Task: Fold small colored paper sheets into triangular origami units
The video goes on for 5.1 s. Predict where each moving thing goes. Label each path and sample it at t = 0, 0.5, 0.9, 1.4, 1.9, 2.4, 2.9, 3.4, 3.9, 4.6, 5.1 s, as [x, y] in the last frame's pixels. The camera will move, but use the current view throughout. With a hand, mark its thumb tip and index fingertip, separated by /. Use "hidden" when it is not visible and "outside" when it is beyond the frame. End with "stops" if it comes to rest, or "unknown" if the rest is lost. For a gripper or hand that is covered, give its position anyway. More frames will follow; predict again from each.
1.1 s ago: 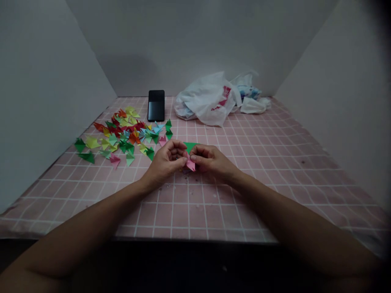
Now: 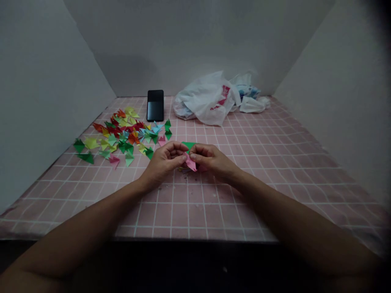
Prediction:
left hand: [189, 157]/[186, 150] [190, 160]/[187, 153] [189, 160]/[184, 150] [189, 160]/[184, 148] [190, 157]/[188, 156] [188, 156]/[185, 159] [187, 160]/[187, 163] stops

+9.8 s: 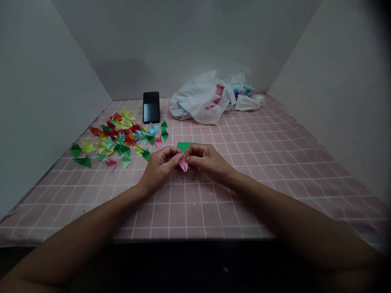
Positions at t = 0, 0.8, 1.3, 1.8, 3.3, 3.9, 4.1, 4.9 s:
folded pink origami paper: [183, 164] [182, 164] [184, 158] [182, 160] [183, 148] stops
left hand: [185, 155]/[183, 158] [183, 152]/[180, 160] [186, 154]/[179, 156] [186, 155]/[179, 155] [182, 152]/[180, 153] [183, 153]/[176, 144] [182, 152]/[180, 150] [182, 157]/[179, 155]
right hand: [186, 161]/[187, 161] [182, 160]/[186, 164] [185, 153]/[188, 155] [183, 156]/[187, 156] [186, 147]/[189, 154] [182, 155]/[185, 150] [183, 154]/[186, 153] [184, 156]/[187, 154]

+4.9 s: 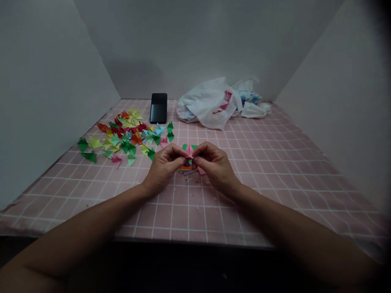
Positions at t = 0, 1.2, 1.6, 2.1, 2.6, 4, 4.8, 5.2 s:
folded pink origami paper: [189, 151] [191, 161] [194, 164] [197, 160] [195, 160] [190, 166] stops
left hand: [189, 159]/[186, 157] [194, 157]/[190, 162] [198, 162]/[193, 168] [200, 163]/[192, 169] [199, 162]/[193, 168] [194, 157]/[186, 162] stops
right hand: [192, 159]/[194, 157] [192, 150]/[196, 159] [191, 149]/[198, 159] [198, 146]/[203, 157] [194, 149]/[199, 162] [190, 156]/[195, 162] stops

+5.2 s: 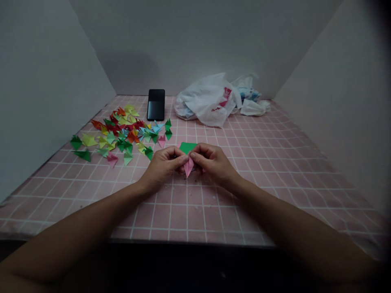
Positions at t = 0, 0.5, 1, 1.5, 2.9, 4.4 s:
folded pink origami paper: [189, 166] [189, 167] [190, 170] [190, 169] [186, 158] [188, 160]
left hand: [193, 158]/[185, 161] [195, 158]/[188, 163] [195, 162]/[188, 165] [197, 162]/[190, 167] [187, 152]/[184, 159] [190, 155]/[185, 161]

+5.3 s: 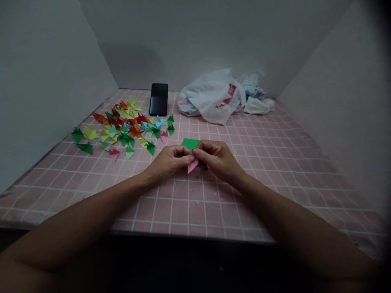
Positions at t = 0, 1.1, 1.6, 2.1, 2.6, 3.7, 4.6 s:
folded pink origami paper: [193, 164] [194, 158] [195, 154] [209, 138] [195, 151] stops
left hand: [198, 159]/[192, 163] [202, 154]/[191, 162] [201, 157]/[192, 164] [195, 154]/[190, 161] [197, 153]/[191, 161] [191, 146]/[187, 157] [190, 147]/[186, 158]
right hand: [191, 150]/[199, 160] [196, 143]/[202, 156] [197, 142]/[202, 153] [212, 128]/[217, 140] [197, 140]/[201, 152] [188, 151]/[193, 160] [195, 142]/[199, 153]

